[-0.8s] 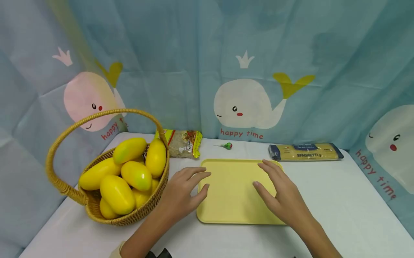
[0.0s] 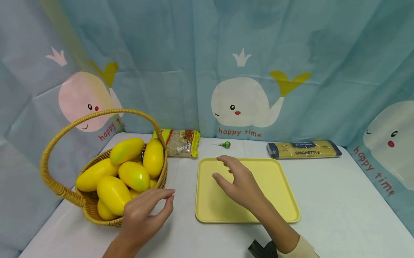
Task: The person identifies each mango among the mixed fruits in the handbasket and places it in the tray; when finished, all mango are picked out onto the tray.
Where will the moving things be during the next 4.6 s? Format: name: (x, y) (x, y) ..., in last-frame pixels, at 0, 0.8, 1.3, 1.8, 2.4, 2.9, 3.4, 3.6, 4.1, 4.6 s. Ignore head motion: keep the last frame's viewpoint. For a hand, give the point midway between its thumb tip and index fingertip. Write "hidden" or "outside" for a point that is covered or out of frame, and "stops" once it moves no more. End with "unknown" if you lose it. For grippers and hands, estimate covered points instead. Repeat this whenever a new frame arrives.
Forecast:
yellow mango: (153, 158) (153, 158) (153, 157) (149, 158) (145, 156) (153, 161) (163, 159) (170, 155) (191, 148) (206, 157)
left hand: (168, 197) (72, 205) (65, 198) stops
right hand: (211, 168) (167, 163) (152, 156) (142, 158) (142, 159) (150, 161) (160, 156) (167, 151) (188, 137) (203, 143)

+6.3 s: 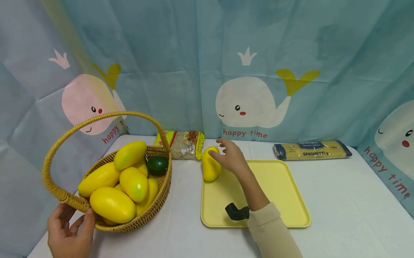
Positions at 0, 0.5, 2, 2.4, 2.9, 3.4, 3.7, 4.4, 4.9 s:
yellow mango: (130, 155) (130, 155) (129, 160) (133, 159) (133, 153) (128, 159) (132, 165) (142, 171) (162, 168)
right hand: (208, 148) (178, 151) (119, 154) (126, 153) (126, 152) (123, 162) (127, 169) (142, 173) (163, 171)

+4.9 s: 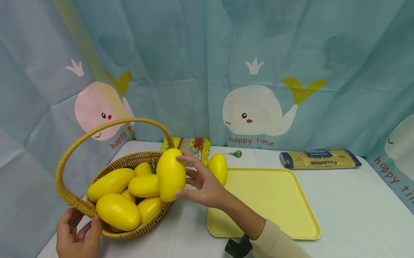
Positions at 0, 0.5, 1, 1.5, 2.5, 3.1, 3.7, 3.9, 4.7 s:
yellow mango: (171, 175) (197, 170) (228, 160) (240, 168) (239, 172) stops
right hand: (171, 177) (197, 172) (228, 162) (236, 166) (237, 169) (236, 168) (236, 169) (236, 169) (212, 164)

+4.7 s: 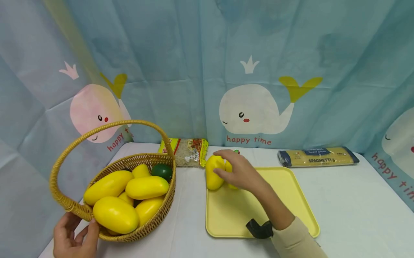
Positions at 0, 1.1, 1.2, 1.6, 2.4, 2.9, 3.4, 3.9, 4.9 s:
yellow mango: (116, 214) (115, 215) (114, 214) (121, 206) (149, 189) (172, 184) (198, 175) (224, 163) (255, 169)
right hand: (209, 164) (107, 216) (108, 215) (120, 204) (153, 187) (176, 182) (203, 175) (232, 165) (258, 167)

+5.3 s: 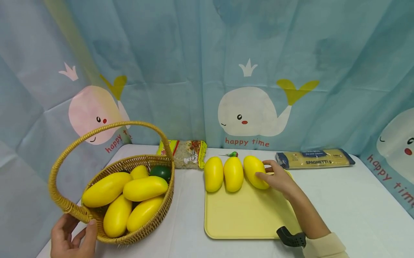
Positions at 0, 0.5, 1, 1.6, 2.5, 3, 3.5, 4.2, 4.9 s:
yellow mango: (146, 188) (146, 188) (146, 188) (146, 188) (145, 189) (143, 189) (139, 192) (136, 198) (150, 195)
right hand: (256, 170) (255, 172) (256, 171) (256, 167) (142, 190) (134, 191) (132, 195) (129, 201) (144, 196)

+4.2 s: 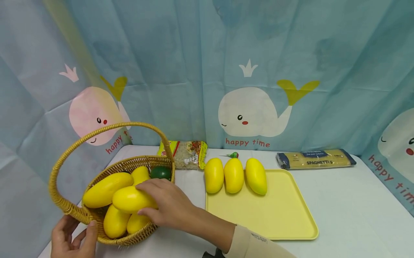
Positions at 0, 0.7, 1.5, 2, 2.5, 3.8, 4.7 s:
yellow mango: (136, 199) (150, 196) (182, 190) (206, 183) (227, 180) (276, 169) (279, 176)
right hand: (129, 202) (144, 197) (176, 192) (203, 184) (225, 179) (282, 161) (281, 167)

